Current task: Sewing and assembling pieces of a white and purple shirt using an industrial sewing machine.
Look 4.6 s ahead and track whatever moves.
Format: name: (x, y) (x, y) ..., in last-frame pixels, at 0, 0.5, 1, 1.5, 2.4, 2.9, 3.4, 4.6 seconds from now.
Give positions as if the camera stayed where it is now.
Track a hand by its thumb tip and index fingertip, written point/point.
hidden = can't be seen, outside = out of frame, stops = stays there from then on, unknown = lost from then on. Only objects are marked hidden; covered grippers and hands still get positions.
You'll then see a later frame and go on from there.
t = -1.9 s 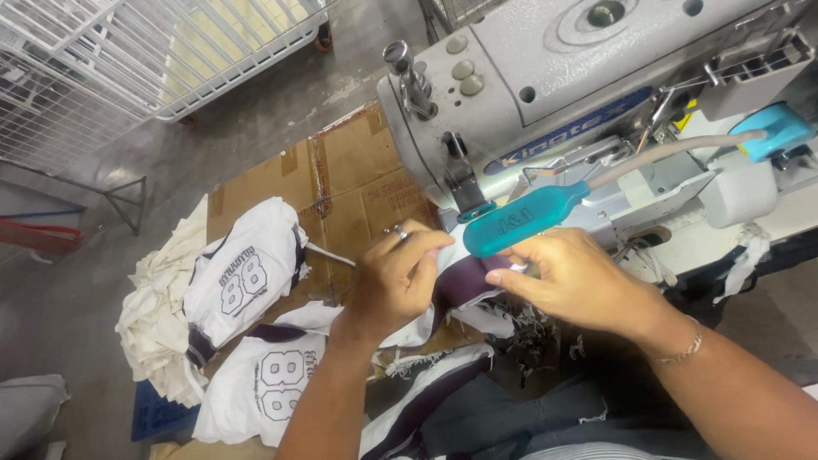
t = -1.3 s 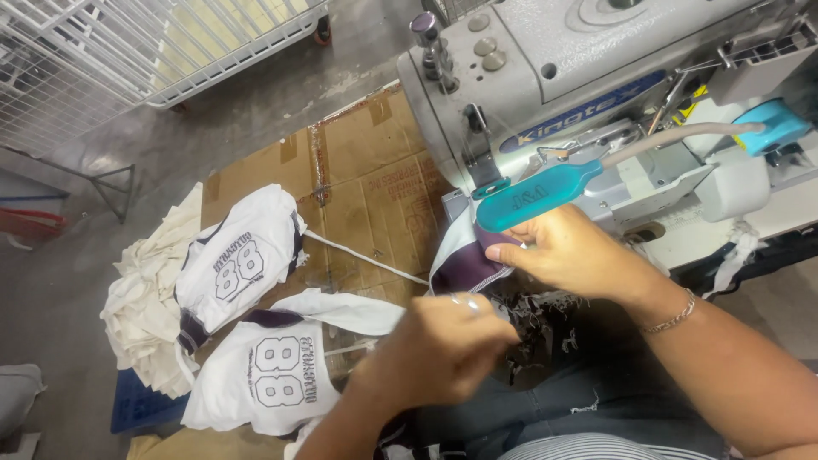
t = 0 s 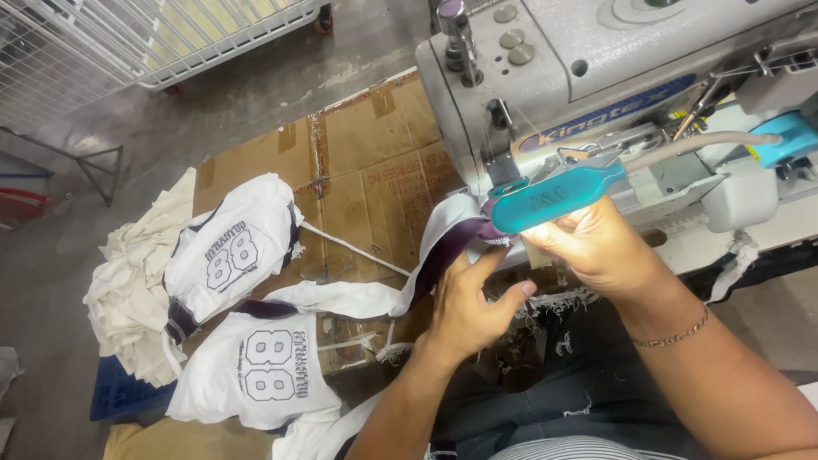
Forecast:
white and purple shirt with 88 print: (281, 345) (283, 342) (304, 331) (291, 330) (285, 336) (286, 336) stops
left hand: (531, 285)/(514, 243) (510, 276)/(466, 211) (487, 315)/(524, 287) (482, 252)/(481, 248) (479, 261)/(482, 248) (472, 244)/(469, 243) (485, 274)/(480, 246) (507, 300)/(490, 272)
right hand: (512, 219)/(497, 201) (504, 273)/(499, 278) (506, 302)/(512, 296) (508, 303)/(533, 306) (503, 304)/(516, 307) (506, 291)/(509, 296) (503, 307)/(514, 310) (504, 305)/(516, 307)

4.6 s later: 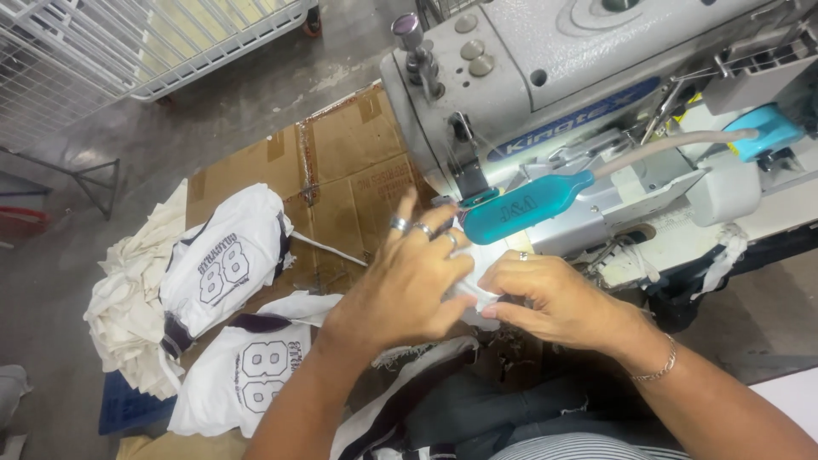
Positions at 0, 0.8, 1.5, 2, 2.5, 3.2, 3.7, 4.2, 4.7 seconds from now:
white and purple shirt with 88 print: (268, 354) (275, 348) (272, 353) (266, 349) (265, 355) (261, 348) (254, 351) (245, 356) (239, 357)
left hand: (484, 302)/(467, 275) (464, 290)/(467, 263) (458, 263)/(454, 252) (474, 295)/(471, 257) (451, 258)/(450, 243) (466, 291)/(465, 249) (463, 287)/(457, 246) (441, 215)/(455, 217) (444, 214)/(459, 221)
right hand: (482, 307)/(494, 309) (486, 307)/(497, 313) (477, 286)/(488, 292) (480, 310)/(479, 310) (485, 286)/(483, 280) (497, 271)/(494, 275) (491, 258)/(484, 254) (506, 227)/(503, 221) (502, 210)/(504, 208)

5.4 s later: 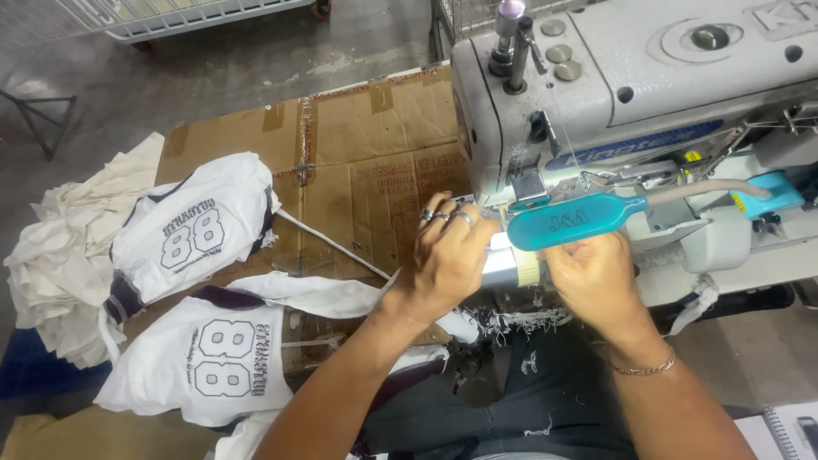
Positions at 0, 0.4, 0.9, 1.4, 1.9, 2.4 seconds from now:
white and purple shirt with 88 print: (238, 335) (238, 333) (243, 328) (246, 318) (249, 317) (245, 323)
left hand: (481, 226)/(491, 231) (493, 224)/(510, 227) (464, 247)/(482, 250) (477, 295)/(477, 246) (479, 291)/(477, 244) (467, 253)/(468, 224)
right hand: (541, 228)/(539, 235) (541, 229)/(543, 235) (535, 265)/(531, 266) (519, 270)/(510, 259) (515, 267)/(508, 255) (507, 240)/(497, 237)

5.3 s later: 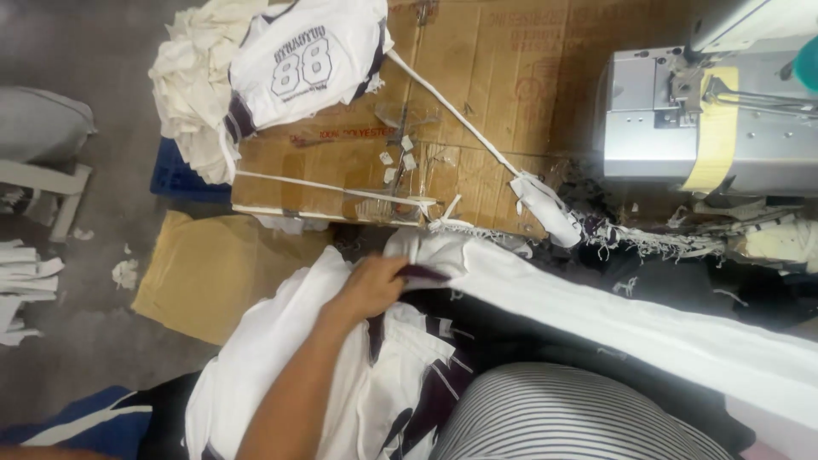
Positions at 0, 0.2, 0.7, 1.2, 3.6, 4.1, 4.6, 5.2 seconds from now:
white and purple shirt with 88 print: (511, 284) (524, 329) (304, 87) (427, 103) (562, 213) (435, 167) (457, 131) (450, 136)
left hand: (397, 282)/(407, 275) (339, 294)/(347, 276) outside outside/(382, 7) unknown
right hand: (777, 327)/(748, 296) (702, 295)/(677, 268) (558, 246)/(545, 187) (529, 291)/(593, 111) (643, 229)/(629, 205) (571, 227)/(556, 224) (592, 221)/(576, 208) (527, 238)/(543, 208)

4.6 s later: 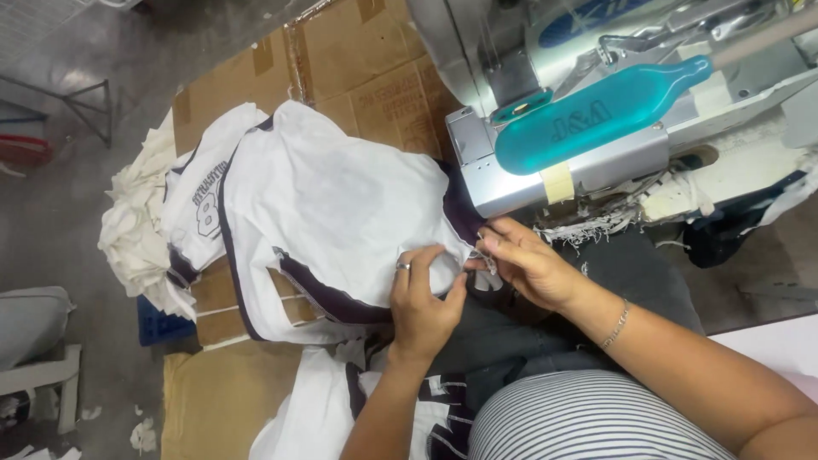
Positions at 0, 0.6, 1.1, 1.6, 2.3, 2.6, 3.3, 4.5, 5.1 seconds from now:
white and purple shirt with 88 print: (339, 217) (338, 222) (356, 236) (353, 230) (347, 231) (347, 226) (347, 229) (344, 229) (340, 226)
left hand: (462, 273)/(442, 249) (433, 260)/(441, 252) (352, 306)/(360, 302) (424, 318)/(437, 284) (405, 310)/(421, 271) (414, 314)/(403, 293) (391, 289)/(377, 302) (386, 294)/(397, 292) (391, 300)/(397, 287)
right hand: (489, 242)/(475, 232) (450, 272)/(455, 238) (508, 254)/(494, 244) (466, 298)/(450, 279) (446, 296)/(446, 295) (443, 279)/(442, 275) (442, 277)/(449, 272) (453, 279)/(442, 281) (451, 272)/(445, 270)

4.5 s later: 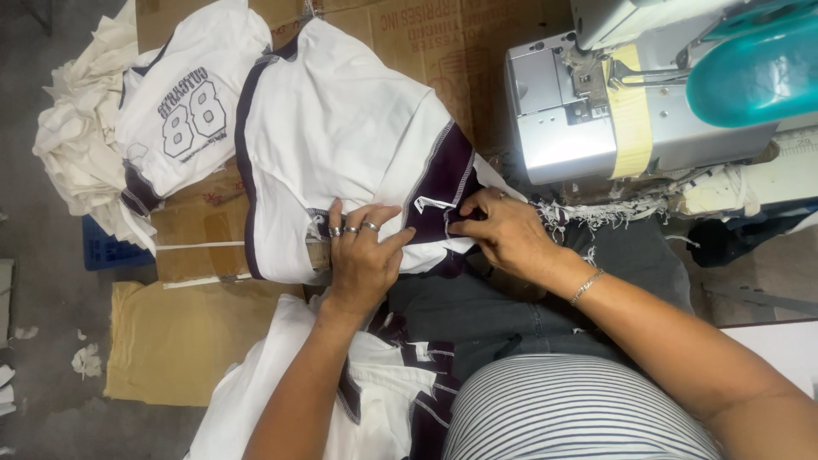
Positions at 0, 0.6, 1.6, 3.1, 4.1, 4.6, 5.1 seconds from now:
white and purple shirt with 88 print: (358, 153) (354, 150) (446, 213) (461, 158) (468, 160) (437, 196) (453, 200)
left hand: (397, 235)/(411, 235) (402, 242)/(411, 230) (512, 59)/(502, 60) outside (503, 273)/(527, 257) (504, 253)/(476, 256) (527, 265)/(525, 274)
right hand: (471, 229)/(459, 230) (472, 222)/(464, 219) (608, 173)/(584, 187) (624, 155)/(622, 122) (592, 310)/(607, 214) (599, 308)/(642, 318) (593, 303)/(609, 303)

